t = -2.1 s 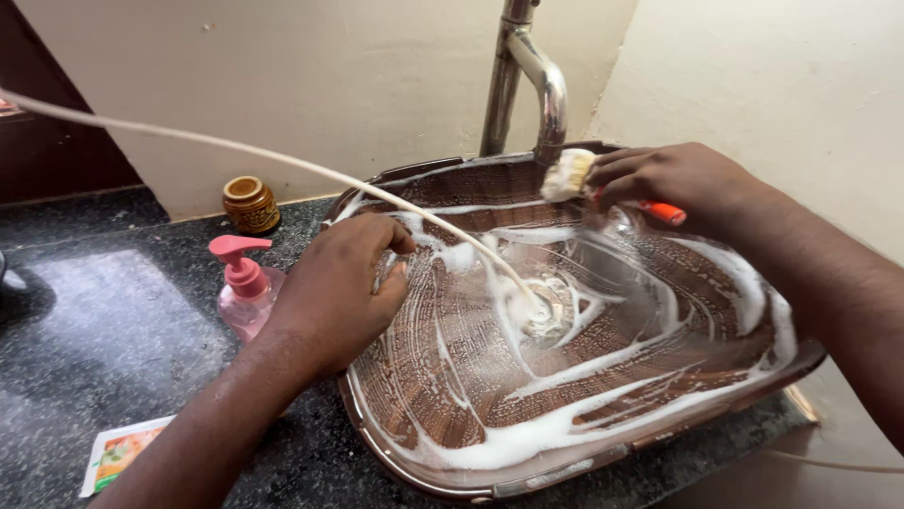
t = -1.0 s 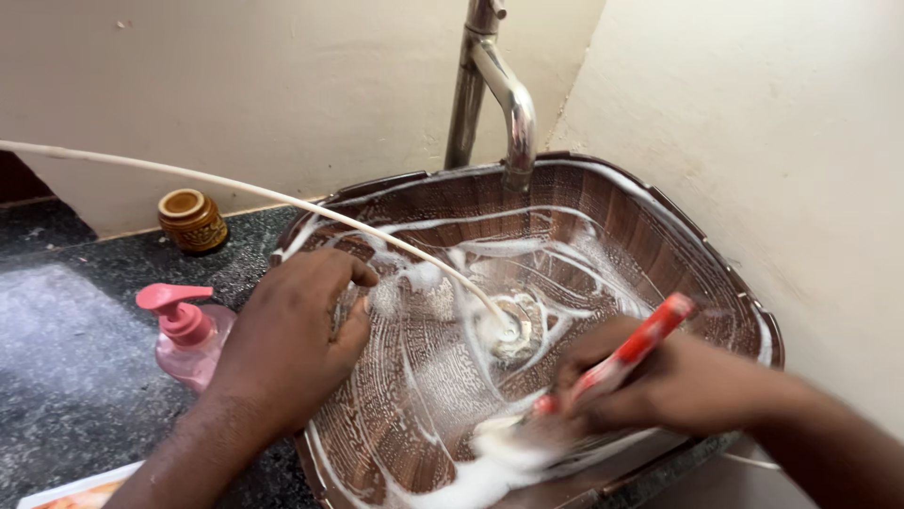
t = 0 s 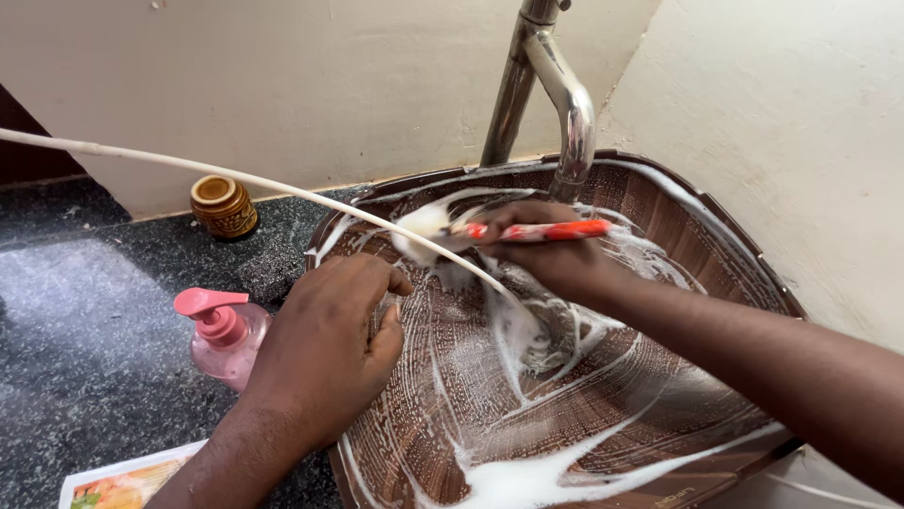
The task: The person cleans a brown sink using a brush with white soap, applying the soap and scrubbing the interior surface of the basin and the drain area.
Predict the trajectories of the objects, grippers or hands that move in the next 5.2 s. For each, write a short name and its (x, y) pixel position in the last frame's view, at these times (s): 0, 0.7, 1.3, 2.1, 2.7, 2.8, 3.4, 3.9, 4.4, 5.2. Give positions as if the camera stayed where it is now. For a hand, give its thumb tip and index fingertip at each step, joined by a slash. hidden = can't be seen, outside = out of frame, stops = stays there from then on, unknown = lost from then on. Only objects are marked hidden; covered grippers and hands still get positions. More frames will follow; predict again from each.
red-handled paintbrush: (494, 232) (660, 296) (536, 298) (511, 276) (537, 365) (555, 336) (563, 242) (532, 366) (498, 314) (494, 381)
left hand: (393, 316)/(390, 298) (392, 313)/(386, 295) (390, 276)/(386, 287) (388, 284)/(362, 312) (384, 286)/(361, 314) (386, 285)/(362, 313) (393, 284)/(368, 308) (389, 285)/(368, 313) (386, 287)/(368, 319) (363, 289)/(385, 244)
right hand: (485, 250)/(490, 246) (643, 310)/(642, 316) (507, 305)/(509, 311) (489, 288)/(488, 270) (542, 350)/(528, 352) (541, 300)/(535, 312) (564, 231)/(558, 240) (508, 340)/(525, 366) (508, 276)/(488, 296) (483, 395)/(486, 391)

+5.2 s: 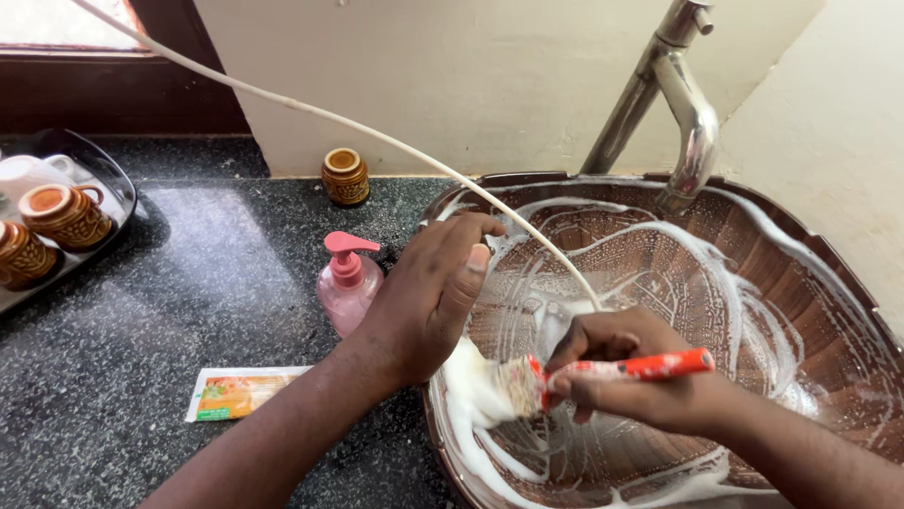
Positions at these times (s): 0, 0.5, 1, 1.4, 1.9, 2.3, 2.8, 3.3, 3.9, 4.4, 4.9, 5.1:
red-handled paintbrush: (572, 376) (624, 323) (574, 360) (600, 340) (586, 350) (574, 380) (585, 269) (547, 278) (522, 381) (573, 404) (663, 322) (614, 285)
left hand: (480, 259)/(495, 225) (482, 253)/(491, 230) (483, 253)/(490, 238) (485, 255)/(490, 237) (483, 254)/(486, 244) (478, 245)/(482, 206) (449, 233)/(459, 171) (458, 249)/(472, 187) (455, 247)/(474, 200) (456, 243)/(479, 202) (478, 253)/(491, 211) (482, 256)/(495, 220)
right hand: (560, 386)/(561, 384) (614, 316)/(604, 322) (577, 379)/(558, 392) (602, 297)/(580, 330) (573, 360)/(576, 362) (579, 331)/(566, 366) (609, 268)/(574, 256) (556, 297)/(529, 261) (515, 452)/(493, 358) (566, 394)/(555, 422) (629, 314)/(636, 340) (606, 288)/(599, 283)

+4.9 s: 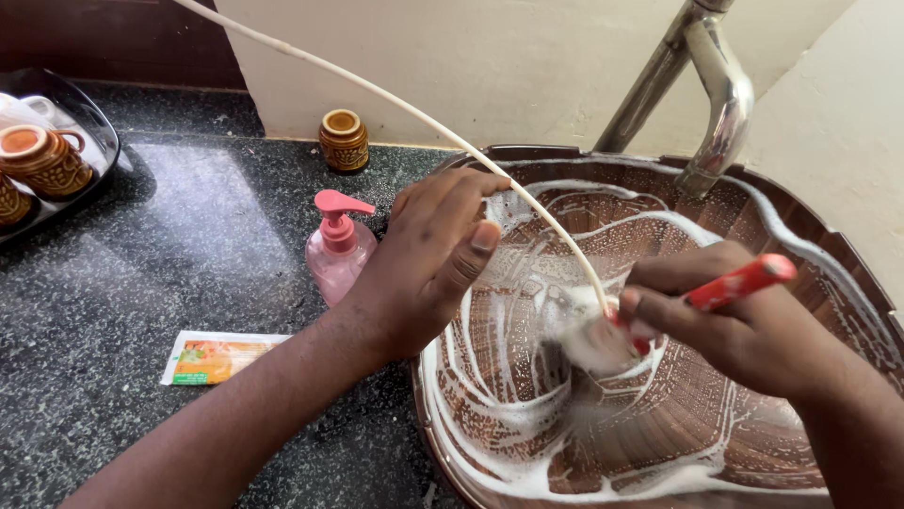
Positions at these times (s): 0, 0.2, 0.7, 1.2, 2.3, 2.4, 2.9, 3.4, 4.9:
red-handled paintbrush: (667, 311) (620, 269) (561, 244) (539, 242) (492, 273) (510, 316) (696, 328) (763, 321) (733, 279)
left hand: (484, 222)/(498, 183) (488, 226)/(502, 192) (491, 235)/(501, 192) (483, 230)/(498, 188) (464, 222)/(460, 127) (466, 222)/(458, 128) (466, 220)/(480, 155) (540, 252)/(527, 210) (764, 1)/(725, 10)
right hand: (633, 300)/(637, 328) (612, 271)/(604, 267) (540, 270)/(547, 230) (512, 254)/(532, 227) (462, 252)/(480, 264) (477, 285)/(501, 313) (676, 328)/(667, 332) (774, 318)/(756, 310) (772, 276)/(732, 274)

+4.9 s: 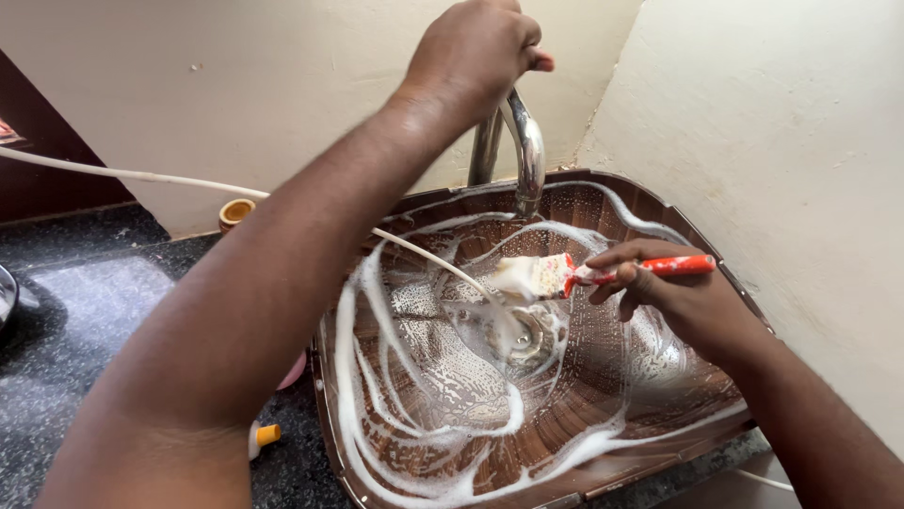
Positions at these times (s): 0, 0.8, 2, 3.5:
red-handled paintbrush: (596, 274) (581, 261) (562, 287) (454, 284)
left hand: (546, 53)/(523, 63) (554, 85)/(524, 18) (413, 311)/(404, 305) (250, 311)/(355, 259)
right hand: (620, 266)/(598, 269) (603, 260)/(583, 262) (597, 299)/(587, 309) (461, 309)/(472, 324)

